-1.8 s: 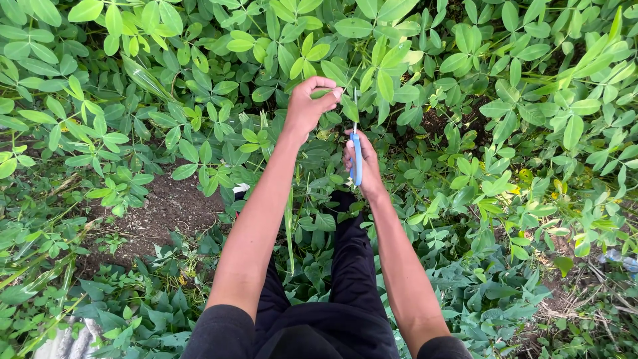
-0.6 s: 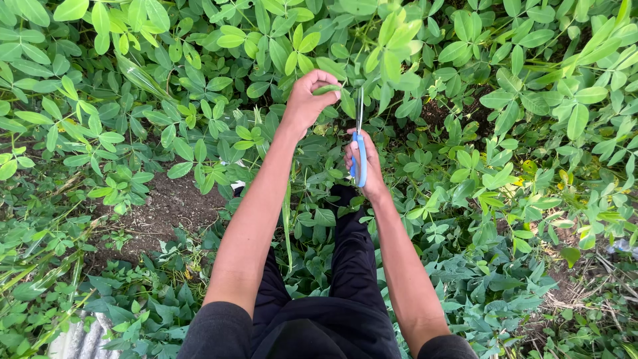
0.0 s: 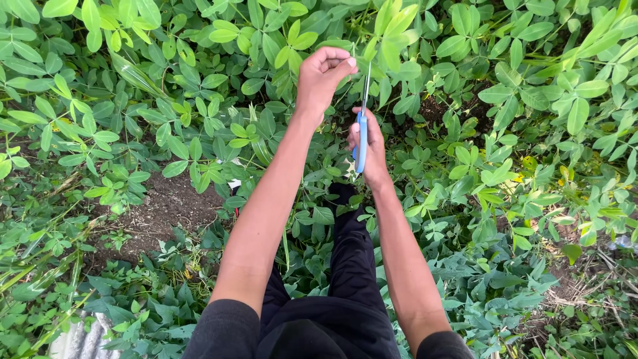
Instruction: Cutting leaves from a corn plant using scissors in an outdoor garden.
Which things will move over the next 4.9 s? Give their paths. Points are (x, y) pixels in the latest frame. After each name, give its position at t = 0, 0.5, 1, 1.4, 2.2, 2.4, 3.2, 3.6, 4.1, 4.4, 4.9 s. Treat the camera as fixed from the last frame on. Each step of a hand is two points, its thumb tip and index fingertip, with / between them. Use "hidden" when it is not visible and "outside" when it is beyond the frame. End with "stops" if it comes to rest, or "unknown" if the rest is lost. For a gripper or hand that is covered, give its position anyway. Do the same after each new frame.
blue-handled scissors: (362, 128) (377, 128) (364, 122) (361, 127) (364, 133) (365, 134) (368, 144) (368, 137) (370, 128) (371, 129) (369, 122)
left hand: (353, 62)/(349, 55) (360, 58)/(354, 37) (357, 65)/(355, 56) (353, 67)/(351, 58) (346, 84)/(355, 54) (347, 70)/(352, 56) (345, 67)/(328, 47) (346, 66)/(333, 49) (354, 59)/(348, 46) (356, 54)/(353, 48) (358, 64)/(355, 57)
right hand: (351, 125)/(352, 109) (366, 122)/(365, 109) (353, 121)/(352, 110) (349, 125)/(349, 113) (354, 128)/(352, 119) (356, 130)/(354, 119) (358, 139)/(356, 128) (359, 134)/(355, 126) (359, 125)/(357, 115) (360, 126)/(358, 116) (358, 119)/(356, 111)

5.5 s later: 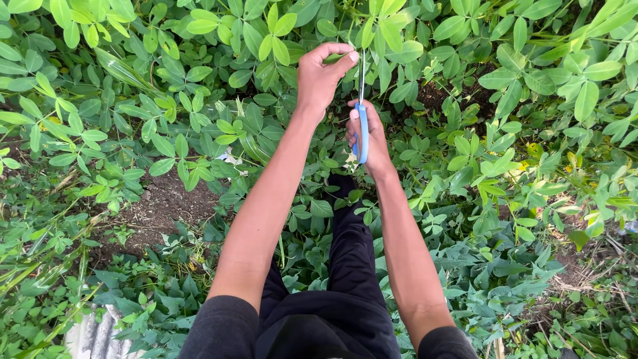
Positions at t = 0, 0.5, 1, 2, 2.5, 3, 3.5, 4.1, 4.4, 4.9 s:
blue-handled scissors: (362, 118) (366, 123) (366, 122) (371, 127) (376, 131) (373, 135) (378, 130) (369, 118) stops
left hand: (355, 57)/(353, 48) (355, 63)/(354, 56) (352, 61)/(359, 54) (347, 63)/(353, 53) (345, 65)/(346, 55) (345, 69)/(344, 57) (349, 63)/(348, 56) (341, 63)/(344, 57) (347, 66)/(349, 60) (350, 63)/(350, 57)
right hand: (350, 111)/(347, 105) (355, 117)/(351, 110) (357, 115)/(353, 101) (362, 121)/(357, 109) (368, 127)/(364, 114) (365, 133)/(363, 118) (368, 126)/(363, 117) (356, 120)/(354, 109) (352, 115)/(350, 107) (356, 111)/(351, 102)

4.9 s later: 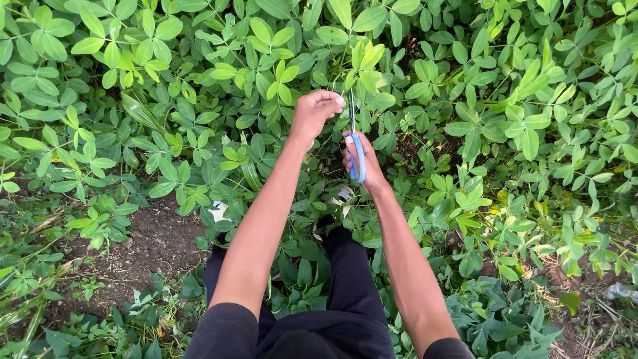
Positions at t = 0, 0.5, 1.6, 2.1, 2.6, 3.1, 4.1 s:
blue-handled scissors: (356, 145) (354, 145) (364, 333) outside outside outside outside
left hand: (341, 103)/(341, 99) (342, 105)/(343, 104) (268, 245)/(287, 230) outside outside outside outside
right hand: (346, 141)/(341, 135) (344, 142)/(339, 139) (347, 340)/(374, 305) outside outside outside outside

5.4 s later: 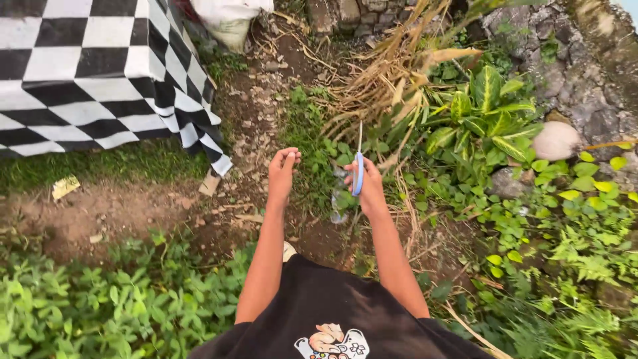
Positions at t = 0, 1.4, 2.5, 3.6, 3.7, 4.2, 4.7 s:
blue-handled scissors: (359, 163) outside outside outside outside outside outside
left hand: (292, 152)/(297, 149) outside outside outside outside outside outside
right hand: (356, 162)/(354, 157) outside outside outside outside outside outside

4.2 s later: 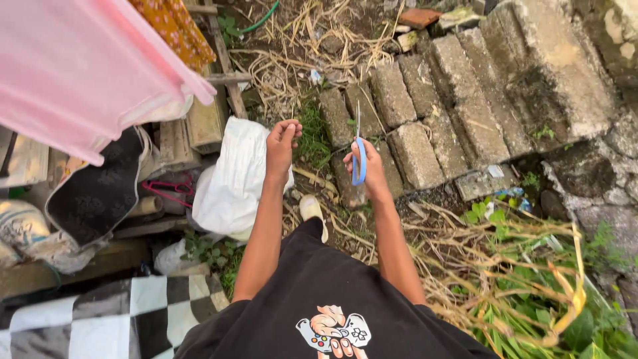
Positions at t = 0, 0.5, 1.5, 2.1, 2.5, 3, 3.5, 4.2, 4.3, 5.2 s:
blue-handled scissors: (358, 149) (348, 47) outside outside outside outside outside outside outside outside
left hand: (293, 125)/(298, 123) (285, 23)/(291, 22) outside outside outside outside outside outside outside outside
right hand: (354, 145)/(351, 138) (347, 38)/(342, 38) outside outside outside outside outside outside outside outside

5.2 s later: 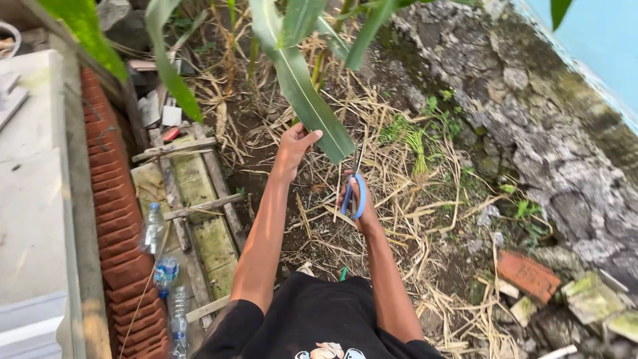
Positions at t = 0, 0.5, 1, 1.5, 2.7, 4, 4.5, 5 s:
blue-handled scissors: (355, 183) (374, 192) (372, 181) (368, 176) (370, 161) (373, 162) (376, 160) (384, 151)
long green corn leaf: (297, 85) (319, 92) (319, 90) (318, 95) (321, 83) (312, 99) (316, 94) (324, 98)
left hand: (320, 132)/(320, 125) (347, 132)/(345, 126) (352, 132)/(348, 126) (350, 123)/(347, 122) (345, 101)/(343, 100) (339, 118)/(337, 114) (344, 106)/(339, 106) (353, 110)/(349, 108)
right hand: (352, 180)/(346, 173) (368, 190)/(364, 176) (366, 177)/(360, 172) (362, 170)/(358, 165) (362, 154)/(357, 152) (364, 157)/(361, 161) (369, 153)/(364, 154) (376, 143)/(375, 154)

